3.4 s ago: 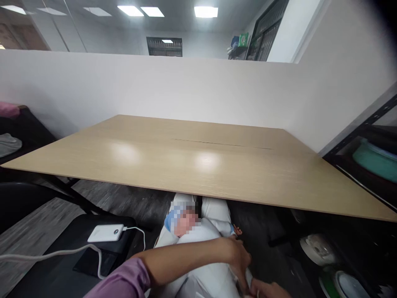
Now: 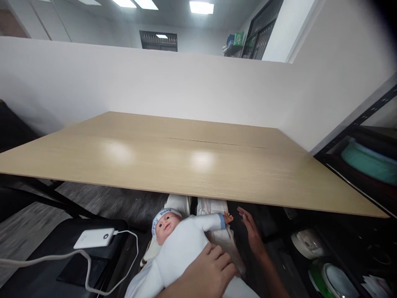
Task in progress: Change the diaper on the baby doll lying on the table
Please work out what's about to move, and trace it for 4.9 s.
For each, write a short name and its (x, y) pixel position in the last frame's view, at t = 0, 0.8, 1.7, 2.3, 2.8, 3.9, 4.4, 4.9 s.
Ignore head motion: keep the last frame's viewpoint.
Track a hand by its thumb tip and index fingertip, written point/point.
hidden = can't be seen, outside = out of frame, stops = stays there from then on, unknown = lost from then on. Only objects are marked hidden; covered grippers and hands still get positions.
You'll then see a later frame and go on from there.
baby doll in white outfit: (189, 261) (185, 267) (214, 204) (210, 185) (204, 148) (203, 139) stops
right hand: (245, 214)/(236, 207) (211, 226)/(200, 212) (239, 185)/(238, 182) (234, 177)/(234, 174) (223, 150)/(222, 148) unknown

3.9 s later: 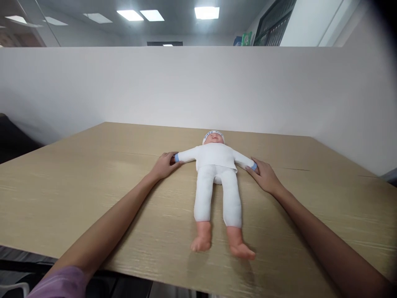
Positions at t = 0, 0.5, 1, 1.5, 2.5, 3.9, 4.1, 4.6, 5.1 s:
left hand: (182, 161)/(179, 154) (172, 156)/(171, 158) stops

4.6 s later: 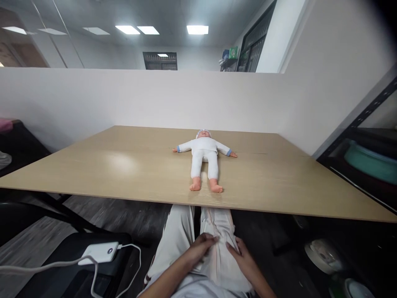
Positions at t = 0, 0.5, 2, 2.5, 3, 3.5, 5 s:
baby doll in white outfit: (204, 148) (204, 148) (204, 148) (204, 148) (204, 148) (201, 140) (200, 139)
white disposable diaper: (219, 244) (223, 240) (199, 218) (204, 217) (206, 215) (208, 201) hidden
left hand: (219, 237)/(214, 242) (220, 285)/(215, 235) (187, 205)/(193, 200) (193, 174)/(211, 169) (208, 178)/(218, 177) (212, 149)/(220, 144) (209, 144)/(213, 135)

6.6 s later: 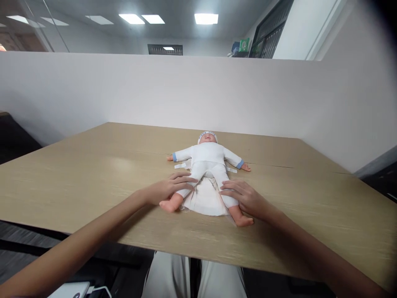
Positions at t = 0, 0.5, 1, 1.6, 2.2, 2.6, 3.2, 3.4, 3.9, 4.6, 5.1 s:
white disposable diaper: (206, 194) (205, 194) (207, 187) (208, 164) (205, 171) (208, 174) (208, 174) (207, 174) (207, 173) (201, 173) (200, 172)
left hand: (179, 203)/(194, 191) (191, 201)/(199, 192) (196, 192)/(199, 190) (201, 148)/(201, 152) (195, 148)/(193, 150) (228, 167)/(223, 163) (227, 174)/(223, 163) (226, 173)/(222, 163) (220, 165)/(221, 151) (181, 172)/(176, 172) (179, 160)/(179, 164)
right hand: (233, 195)/(219, 195) (223, 217)/(216, 191) (227, 196)/(217, 192) unknown

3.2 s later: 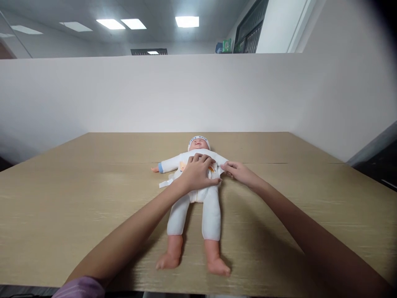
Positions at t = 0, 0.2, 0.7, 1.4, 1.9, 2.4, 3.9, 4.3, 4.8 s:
white disposable diaper: (199, 184) (198, 183) (197, 184) (191, 183) (190, 183) (192, 183) (195, 183) stops
left hand: (220, 181)/(215, 168) (219, 180)/(214, 168) (211, 173)/(211, 156) (170, 183)/(164, 184) (165, 170)/(167, 174) unknown
right hand: (220, 165)/(225, 173) (209, 163)/(215, 170) (214, 181)/(206, 168) (183, 168)/(184, 166) (178, 165)/(174, 162) (176, 174)/(182, 183) (194, 166)/(196, 165) (212, 177)/(208, 165) (214, 190)/(202, 182)

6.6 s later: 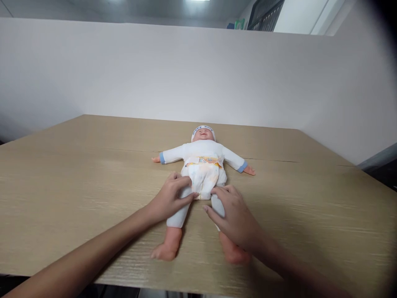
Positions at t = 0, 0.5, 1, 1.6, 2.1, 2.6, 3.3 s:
left hand: (199, 195)/(191, 196) (196, 191)/(186, 181) (198, 191)/(196, 190) (198, 191)/(198, 190) (200, 188)/(199, 188) (200, 191)/(197, 192) (199, 184)/(199, 189)
right hand: (208, 206)/(209, 201) (212, 195)/(218, 192) (210, 197)/(211, 198) (208, 197)/(211, 200) (209, 193)/(210, 197) (210, 189)/(210, 193) (211, 189)/(214, 196)

